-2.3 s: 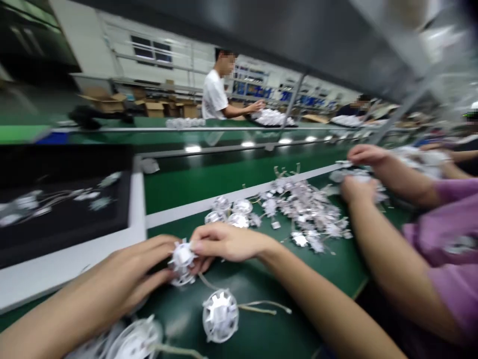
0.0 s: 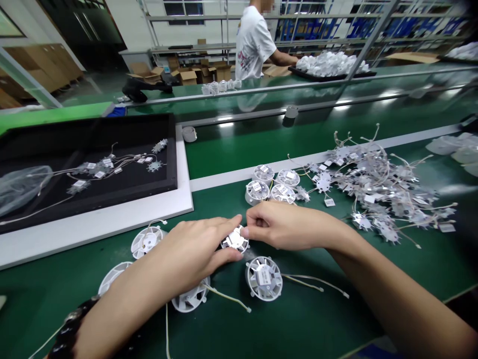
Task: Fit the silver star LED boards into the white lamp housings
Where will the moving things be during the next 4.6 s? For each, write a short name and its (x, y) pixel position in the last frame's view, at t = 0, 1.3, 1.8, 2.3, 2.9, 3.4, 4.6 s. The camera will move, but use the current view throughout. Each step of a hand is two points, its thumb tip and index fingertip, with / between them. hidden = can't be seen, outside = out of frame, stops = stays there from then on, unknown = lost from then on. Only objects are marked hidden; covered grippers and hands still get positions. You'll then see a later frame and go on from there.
white round lamp housing: (235, 242) (226, 241) (226, 227) (226, 191) stops
silver star LED board: (236, 238) (226, 239) (226, 225) (226, 188) stops
white lamp housing with LED board: (264, 278) (264, 278) (264, 278) (264, 279) (241, 206) (242, 213) (242, 213)
white round lamp housing: (190, 292) (190, 292) (190, 292) (190, 292) (190, 292) (234, 269) (241, 269)
left hand: (240, 251)/(241, 221) (225, 248)/(235, 233) (225, 234)/(230, 217) (215, 212)/(225, 186) (202, 202)/(205, 198) (226, 264)/(230, 250) (241, 281)/(260, 257)
right hand: (242, 236)/(259, 237) (253, 236)/(253, 244) (248, 217)/(248, 224) (259, 305)/(248, 263) (214, 266)/(215, 243) (257, 245)/(264, 257) (320, 194)/(321, 195)

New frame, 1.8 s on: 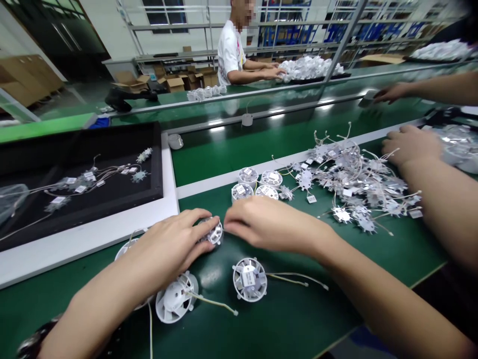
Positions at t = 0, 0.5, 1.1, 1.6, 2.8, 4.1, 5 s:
white round lamp housing: (214, 232) (213, 197) stops
silver star LED board: (214, 230) (212, 194) stops
white lamp housing with LED board: (249, 279) (250, 281) (227, 211) (228, 217) stops
white round lamp housing: (176, 297) (176, 297) (176, 297) (221, 274) (229, 273) stops
silver star LED board: hidden hidden hidden hidden (288, 193) (208, 211) (201, 225)
left hand: (211, 240)/(217, 222) (198, 219)/(209, 193) (182, 211)/(187, 206) (211, 270)/(216, 256) (228, 286)/(246, 260) (209, 203)/(205, 202) (205, 206)/(212, 211)
right hand: (232, 221)/(234, 228) (244, 309)/(233, 267) (199, 273)/(200, 250) (242, 248)/(250, 260) (302, 193)/(303, 193) (213, 226)/(202, 204) (213, 222)/(218, 228)

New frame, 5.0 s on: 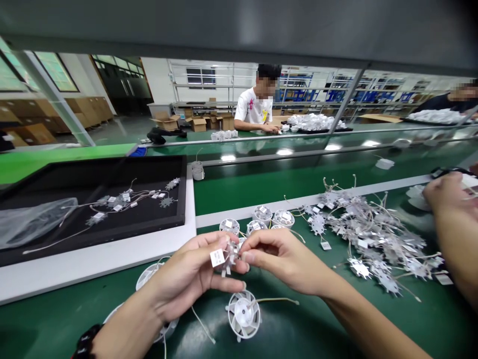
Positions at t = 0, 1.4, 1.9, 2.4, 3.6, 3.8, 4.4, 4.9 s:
silver star LED board: (230, 255) hidden (239, 254) (252, 250) (244, 312) stops
left hand: (238, 239)/(239, 244) outside outside outside/(100, 324) (249, 326)/(246, 298) (248, 321)/(244, 294) (249, 324)/(243, 289) (243, 323)/(250, 308)

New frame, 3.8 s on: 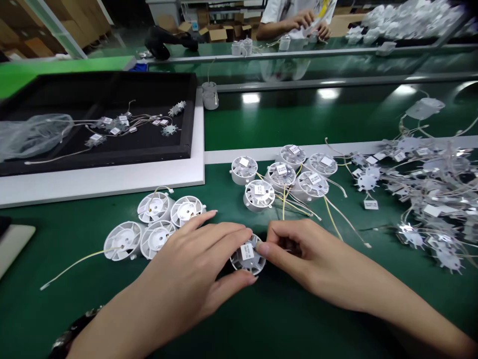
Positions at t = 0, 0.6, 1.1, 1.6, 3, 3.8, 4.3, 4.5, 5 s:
white round lamp housing: (248, 255) (249, 254) (248, 251) (246, 252) (252, 207) stops
silver star LED board: (249, 252) (250, 252) (248, 249) (246, 250) (252, 204) stops
white round lamp housing: (187, 212) (187, 212) (187, 212) (187, 212) (233, 249) (227, 260) stops
left hand: (254, 266)/(253, 239) (255, 271)/(252, 233) (247, 266)/(257, 253) (243, 265)/(256, 251) (227, 269)/(248, 247) (225, 272)/(248, 259) (225, 269)/(246, 263) (228, 268)/(249, 264) (237, 274)/(251, 266)
right hand: (254, 246)/(279, 264) (255, 247)/(281, 264) (272, 232)/(266, 242) (271, 236)/(267, 243) (231, 283)/(246, 279) (259, 263)/(264, 272) (366, 178)/(367, 165) (369, 182)/(366, 170) (387, 169)/(386, 173)

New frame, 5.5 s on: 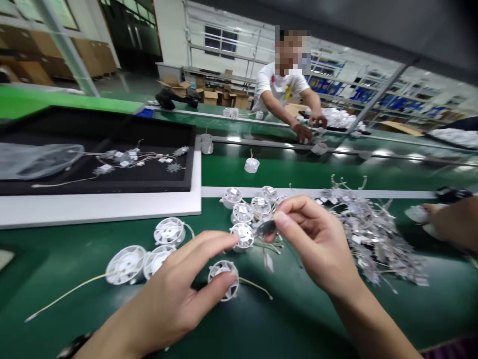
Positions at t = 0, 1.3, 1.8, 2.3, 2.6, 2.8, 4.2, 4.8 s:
silver star LED board: (265, 229) (211, 230) (222, 246) (222, 251) (223, 248) (223, 249) (224, 285) (224, 284)
left hand: (226, 271)/(241, 245) (205, 225)/(214, 215) (229, 243)/(217, 226) (227, 246)/(218, 239) (224, 246)/(216, 243) (227, 246)/(218, 245) (219, 301)/(231, 270) (221, 300)/(232, 267)
right hand: (274, 215)/(277, 222) (238, 256)/(235, 269) (232, 257)/(228, 253) (230, 259)/(234, 270) (232, 249)/(236, 259) (234, 249)/(238, 260) (234, 279)/(252, 290) (244, 280)/(253, 297)

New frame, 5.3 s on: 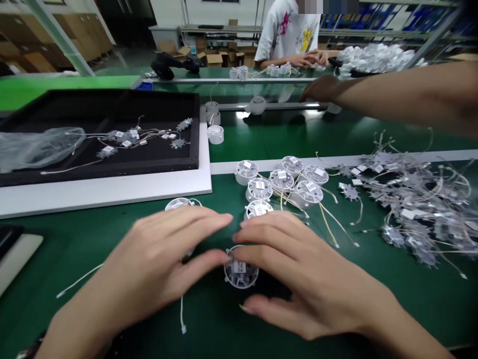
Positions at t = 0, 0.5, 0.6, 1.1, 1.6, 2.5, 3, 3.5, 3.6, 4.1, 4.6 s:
white round lamp housing: (241, 268) (241, 220) (242, 218) (248, 222) stops
silver star LED board: (240, 266) (241, 217) (242, 215) (248, 220) stops
white round lamp housing: (179, 206) (180, 214) (188, 219) (224, 264) (239, 266) (271, 305) (262, 291) (260, 291) stops
silver star LED board: hidden hidden hidden hidden hidden hidden (354, 185) (340, 164) (317, 184) (253, 242) (253, 244)
left hand: (222, 254)/(230, 228) (191, 216)/(185, 200) (199, 221)/(197, 204) (213, 281)/(237, 233) (239, 292)/(226, 259) outside/(279, 304) (258, 295)/(280, 306) (271, 304)/(297, 303) (264, 285)/(287, 265) (258, 251)/(260, 222) (256, 244)/(255, 223)
right hand: (250, 290)/(235, 260) (244, 227)/(241, 214) (243, 229)/(242, 216) (246, 244)/(241, 247) (250, 244)/(244, 245) (270, 252)/(283, 262) (353, 178)/(356, 183) (353, 163)/(343, 173) (331, 179)/(325, 188) (270, 240)/(266, 251) (259, 253)/(254, 250)

